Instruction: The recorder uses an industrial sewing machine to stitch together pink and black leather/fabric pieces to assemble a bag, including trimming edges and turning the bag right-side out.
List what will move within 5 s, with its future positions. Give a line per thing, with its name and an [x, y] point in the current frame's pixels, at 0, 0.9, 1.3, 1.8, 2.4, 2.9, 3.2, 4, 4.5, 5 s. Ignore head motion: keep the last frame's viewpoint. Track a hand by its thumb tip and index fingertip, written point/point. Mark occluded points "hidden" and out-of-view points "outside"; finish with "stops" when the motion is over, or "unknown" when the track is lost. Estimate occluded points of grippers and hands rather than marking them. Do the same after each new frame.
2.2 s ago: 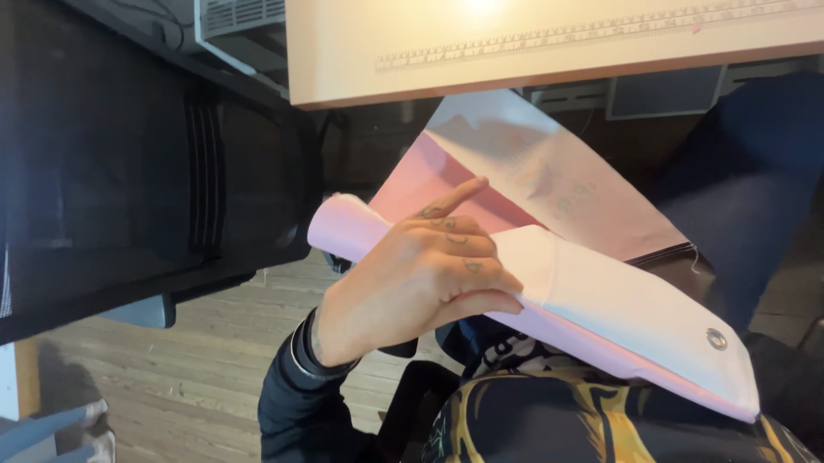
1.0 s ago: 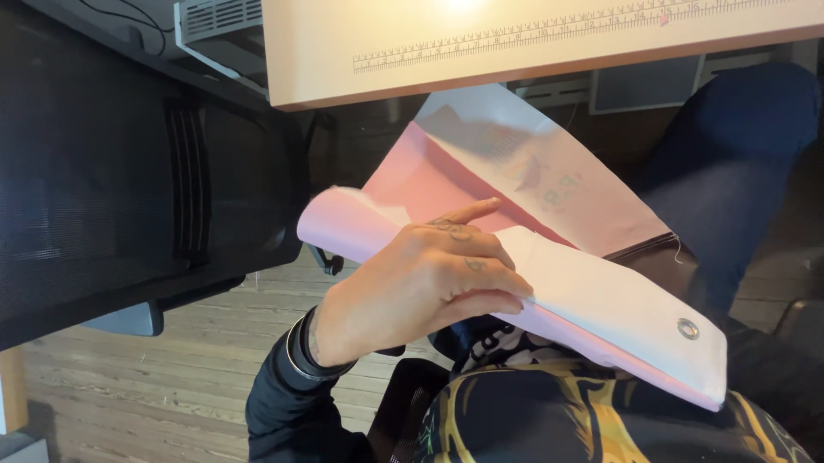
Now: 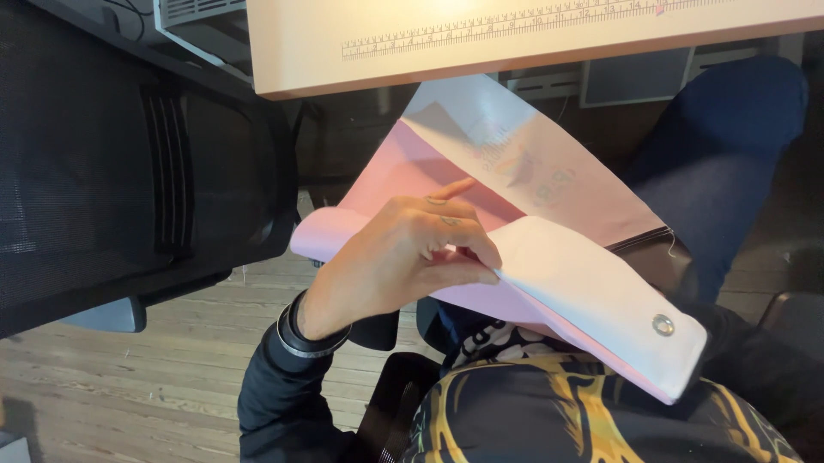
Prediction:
pink, white and black fabric bag: [509, 238] [508, 235] [510, 230] [528, 233] [522, 234] [519, 226] [516, 226] [522, 232] [517, 230] [506, 208]
left hand: [490, 287]/[491, 273] [486, 264]/[497, 251] [543, 301]/[571, 273] [536, 302]/[539, 284] [524, 288]/[538, 269] [539, 335]/[567, 298] [541, 323]/[561, 292] [537, 299]/[535, 277] [525, 282]/[528, 265] [587, 341]/[610, 308]
right hand: [566, 276]/[547, 259] [574, 269]/[553, 249] [572, 270]/[550, 250] [572, 261]/[543, 236] [563, 279]/[528, 246] [576, 266]/[541, 238] [566, 278]/[545, 244] [574, 266]/[527, 283] [583, 270]/[532, 257] [601, 253]/[567, 229]

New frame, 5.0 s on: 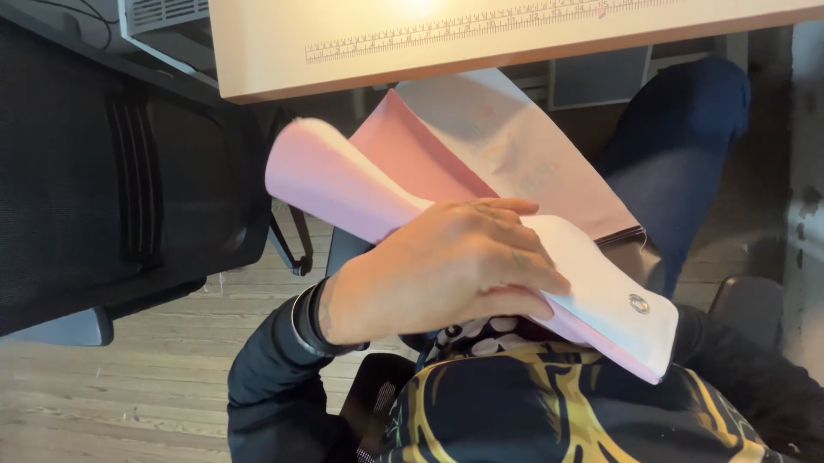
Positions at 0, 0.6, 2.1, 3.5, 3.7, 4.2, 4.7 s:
pink, white and black fabric bag: [476, 206] [478, 213] [472, 209] [453, 129] [455, 125] [450, 152] [461, 161]
left hand: [546, 326]/[567, 293] [537, 312]/[544, 284] [541, 314]/[546, 298] [518, 186]/[504, 168] [531, 190]/[522, 170] [529, 226]/[521, 204] [548, 232]/[545, 214]
right hand: [574, 247]/[541, 226] [547, 238]/[512, 241] [533, 278]/[512, 257] outside [577, 200]/[580, 139] [571, 217]/[573, 188] [570, 229]/[571, 212]

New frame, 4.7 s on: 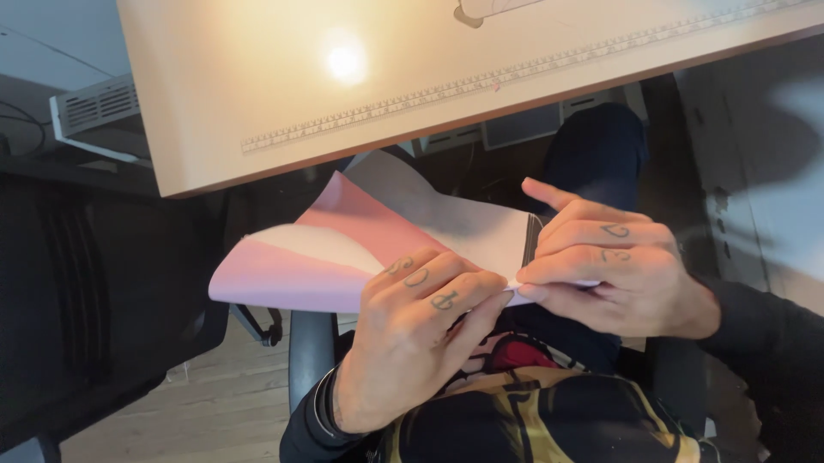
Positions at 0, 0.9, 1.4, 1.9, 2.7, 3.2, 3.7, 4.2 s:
pink, white and black fabric bag: [412, 244] [516, 205] [489, 184] [490, 178] [489, 176] [484, 182] [490, 204] [547, 239]
left hand: [502, 301]/[497, 287] [417, 287]/[414, 281] [388, 252]/[374, 251] [382, 252]/[369, 249] [380, 255]/[370, 248] [386, 260]/[371, 256] [401, 291]/[403, 278] [367, 310]/[374, 302]
right hand: [523, 292]/[520, 279] [660, 235]/[674, 200] [560, 246]/[525, 235] [561, 278]/[540, 292] [569, 297]/[656, 332] [595, 303]/[688, 328] [586, 281]/[669, 268] [639, 242]/[611, 217]

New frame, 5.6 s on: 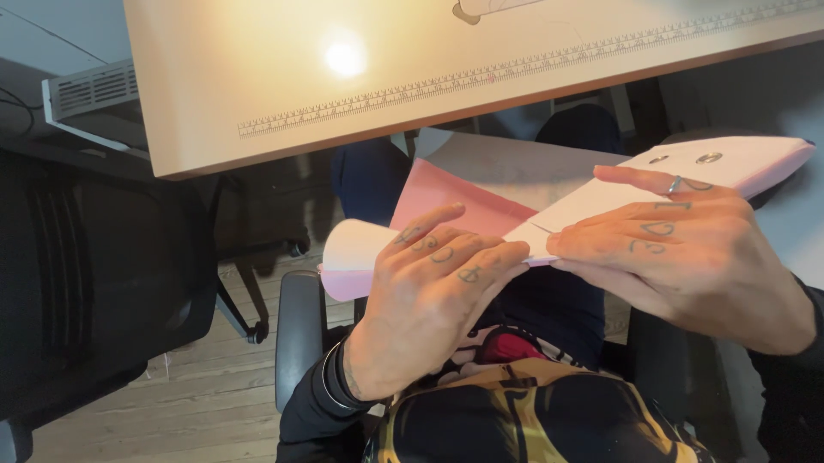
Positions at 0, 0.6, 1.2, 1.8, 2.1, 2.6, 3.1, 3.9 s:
pink, white and black fabric bag: [541, 219] [553, 234] [541, 222] [526, 216] [517, 233] [512, 230] [523, 228] [536, 225]
left hand: [514, 271]/[517, 246] [451, 258]/[445, 240] [477, 268]/[471, 254] [504, 274]/[512, 258] [479, 275]/[478, 256] [478, 274]/[471, 262] [512, 285]/[510, 268] [492, 271]/[483, 257]
right hand: [570, 267]/[564, 245] [638, 246]/[626, 232] [562, 265]/[559, 244] [544, 275]/[539, 255] [568, 267]/[569, 251] [558, 279]/[560, 256] [562, 272]/[566, 254] [590, 254]/[594, 238]

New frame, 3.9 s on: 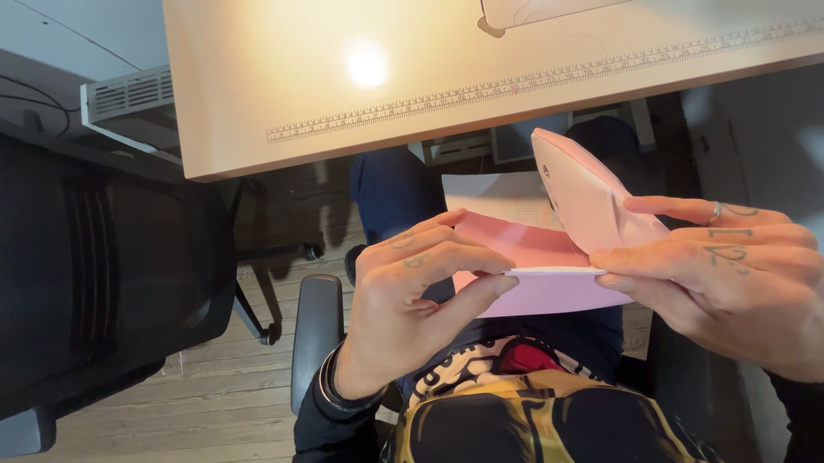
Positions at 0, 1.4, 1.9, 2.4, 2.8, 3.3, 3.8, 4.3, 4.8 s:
pink, white and black fabric bag: [551, 238] [549, 217] [453, 229] [396, 141] [419, 121] [430, 94] [417, 103] [422, 99] [416, 104]
left hand: [506, 282]/[498, 267] [541, 280]/[548, 256] [207, 170]/[233, 169] outside outside outside [497, 4]/outside [501, 2]/outside [504, 2]/outside
right hand: [604, 270]/[608, 254] [570, 275]/[584, 248] [483, 196]/[488, 172] [512, 71]/[507, 78] [526, 74]/[532, 42] [517, 34]/outside [504, 52]/[520, 16] stops

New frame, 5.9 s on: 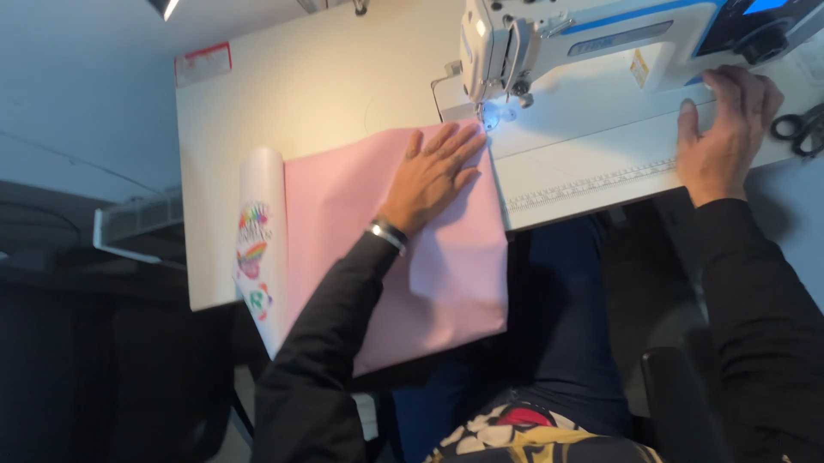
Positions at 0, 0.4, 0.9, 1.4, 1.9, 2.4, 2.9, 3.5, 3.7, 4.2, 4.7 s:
right hand: [693, 111]/[704, 94] [693, 120]/[698, 97] [694, 116]/[696, 94] [702, 116]/[708, 97] [716, 123]/[715, 96] [714, 121]/[700, 116] [715, 123]/[702, 110] [721, 127]/[716, 97] [717, 127]/[715, 97] [653, 190]/[660, 170] [502, 278]/[493, 280]

